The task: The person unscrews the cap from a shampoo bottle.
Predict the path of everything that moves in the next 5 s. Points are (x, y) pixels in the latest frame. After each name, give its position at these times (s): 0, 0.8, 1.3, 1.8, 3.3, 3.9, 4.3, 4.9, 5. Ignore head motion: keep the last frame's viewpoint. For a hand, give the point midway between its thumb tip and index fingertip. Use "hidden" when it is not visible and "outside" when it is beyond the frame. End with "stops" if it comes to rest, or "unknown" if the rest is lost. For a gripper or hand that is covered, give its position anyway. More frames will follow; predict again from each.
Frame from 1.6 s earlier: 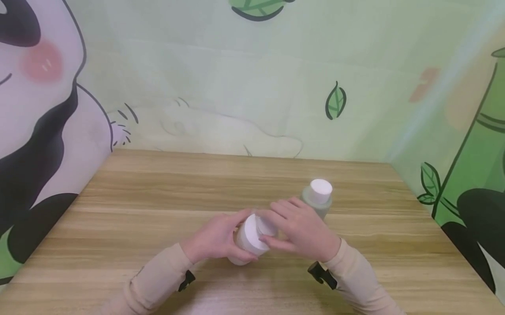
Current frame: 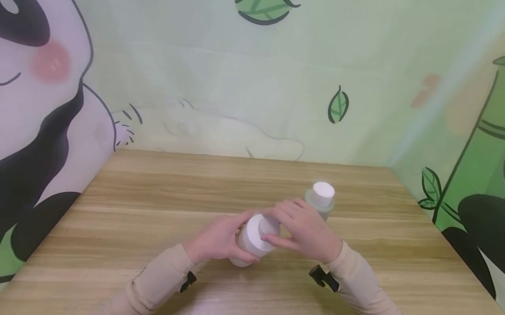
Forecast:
right hand: (259, 221) (262, 222) (258, 222) (259, 222) (264, 225) stops

